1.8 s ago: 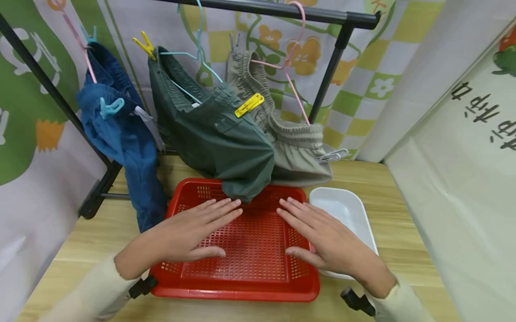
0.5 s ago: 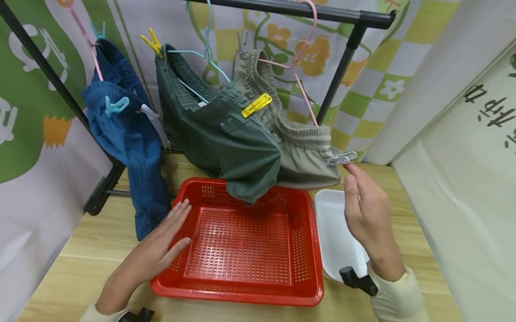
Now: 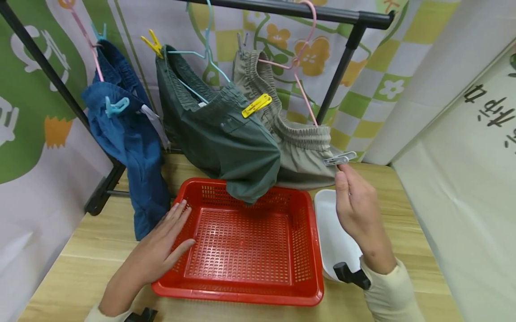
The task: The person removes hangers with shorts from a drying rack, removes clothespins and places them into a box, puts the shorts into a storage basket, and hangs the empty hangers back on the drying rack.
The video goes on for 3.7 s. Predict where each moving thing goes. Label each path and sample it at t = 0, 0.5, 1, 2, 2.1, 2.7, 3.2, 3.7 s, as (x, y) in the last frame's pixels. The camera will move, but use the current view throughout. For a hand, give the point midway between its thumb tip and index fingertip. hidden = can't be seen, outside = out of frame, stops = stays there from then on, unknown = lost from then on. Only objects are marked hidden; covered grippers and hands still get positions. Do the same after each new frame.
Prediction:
beige shorts: (291, 143) (290, 143) (289, 143) (287, 144) (288, 144) (297, 140) (305, 144) (317, 169)
pink hanger: (293, 70) (293, 70) (292, 70) (287, 71) (287, 72) (301, 63) (315, 69) (317, 102)
grey clothespin: (340, 158) (339, 159) (334, 161) (332, 164) (337, 162) (361, 155) (380, 164) (389, 186)
grey clothespin: (243, 43) (242, 42) (245, 43) (232, 45) (228, 45) (226, 41) (238, 44) (242, 81)
right hand: (339, 166) (332, 174) (322, 175) (320, 177) (325, 173) (350, 166) (369, 178) (381, 198)

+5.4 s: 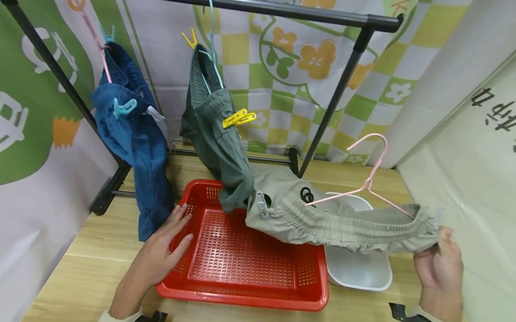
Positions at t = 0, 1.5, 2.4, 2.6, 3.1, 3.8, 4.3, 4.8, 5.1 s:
beige shorts: hidden (248, 215) (260, 227) (259, 228) (259, 230) stops
pink hanger: hidden (248, 176) (260, 191) (260, 194) (263, 197) (264, 201) stops
grey clothespin: hidden (347, 195) (344, 214) (342, 217) (337, 222) (342, 224) (354, 222) hidden hidden
grey clothespin: hidden (138, 200) (171, 218) (170, 220) (174, 219) stops
left hand: (197, 223) (166, 226) (173, 228) (175, 228) stops

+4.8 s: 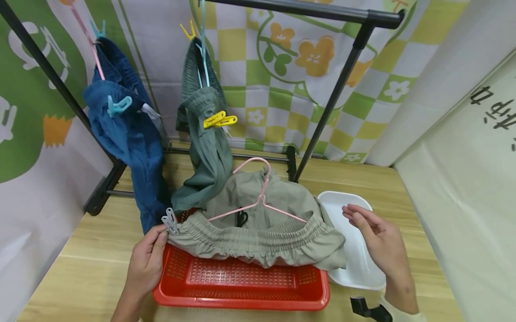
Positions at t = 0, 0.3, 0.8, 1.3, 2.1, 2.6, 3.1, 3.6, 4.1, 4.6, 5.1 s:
beige shorts: (258, 232) (258, 232) (272, 221) (275, 224) (273, 226) (273, 225) (284, 216) (259, 228) stops
grey clothespin: (171, 221) (172, 220) (172, 222) (173, 222) (170, 223) (189, 220) (215, 215) (302, 199) (351, 206) (356, 224) (349, 217)
right hand: (349, 210) (298, 211) (188, 221) (168, 221) (172, 226) (166, 220) (216, 216) (304, 199) (354, 204) (358, 220) (345, 224)

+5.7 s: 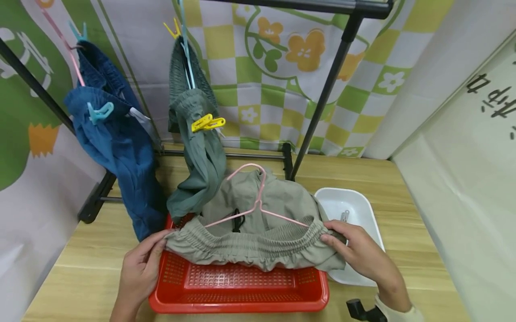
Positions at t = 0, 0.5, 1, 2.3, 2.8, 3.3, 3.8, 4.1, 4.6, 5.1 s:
pink hanger: (258, 207) (267, 207) (277, 213) (298, 216) (278, 223) (266, 217) (242, 214) (223, 212) (230, 206) (249, 211)
left hand: (175, 234) (176, 235) (184, 239) (186, 245) (188, 243) (177, 240) (148, 234) (129, 233) (137, 234) (153, 233)
right hand: (322, 234) (325, 235) (315, 230) (332, 230) (316, 230) (319, 228) (333, 230) (335, 230) (340, 226) (329, 238)

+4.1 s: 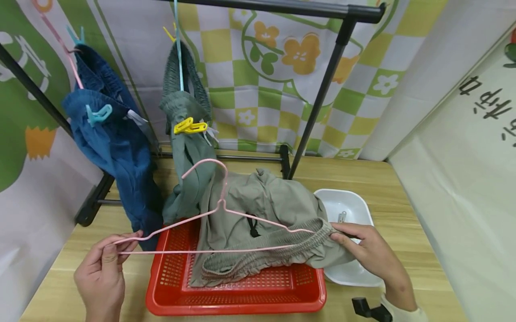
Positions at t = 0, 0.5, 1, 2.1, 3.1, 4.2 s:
pink hanger: (221, 213) (227, 207) (246, 213) (358, 148) (318, 80) (305, 81)
left hand: (127, 235) (134, 235) (150, 234) (196, 245) (190, 239) (249, 213)
right hand: (331, 230) (336, 226) (326, 238) (445, 200) (397, 139) (333, 195)

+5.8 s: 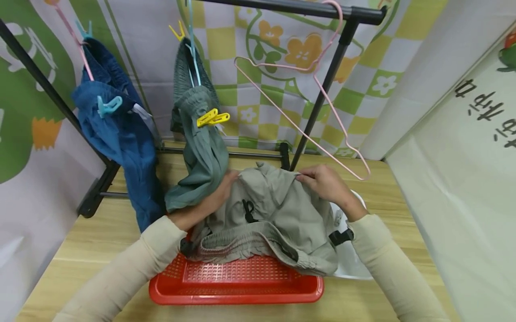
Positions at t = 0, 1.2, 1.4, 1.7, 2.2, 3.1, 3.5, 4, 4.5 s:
beige shorts: (264, 218) (260, 224) (256, 237) (251, 243) (248, 242) (245, 246) stops
right hand: (299, 179) (287, 234) (294, 264) (296, 269) (290, 264) (257, 177) (224, 152) (229, 149) (256, 122)

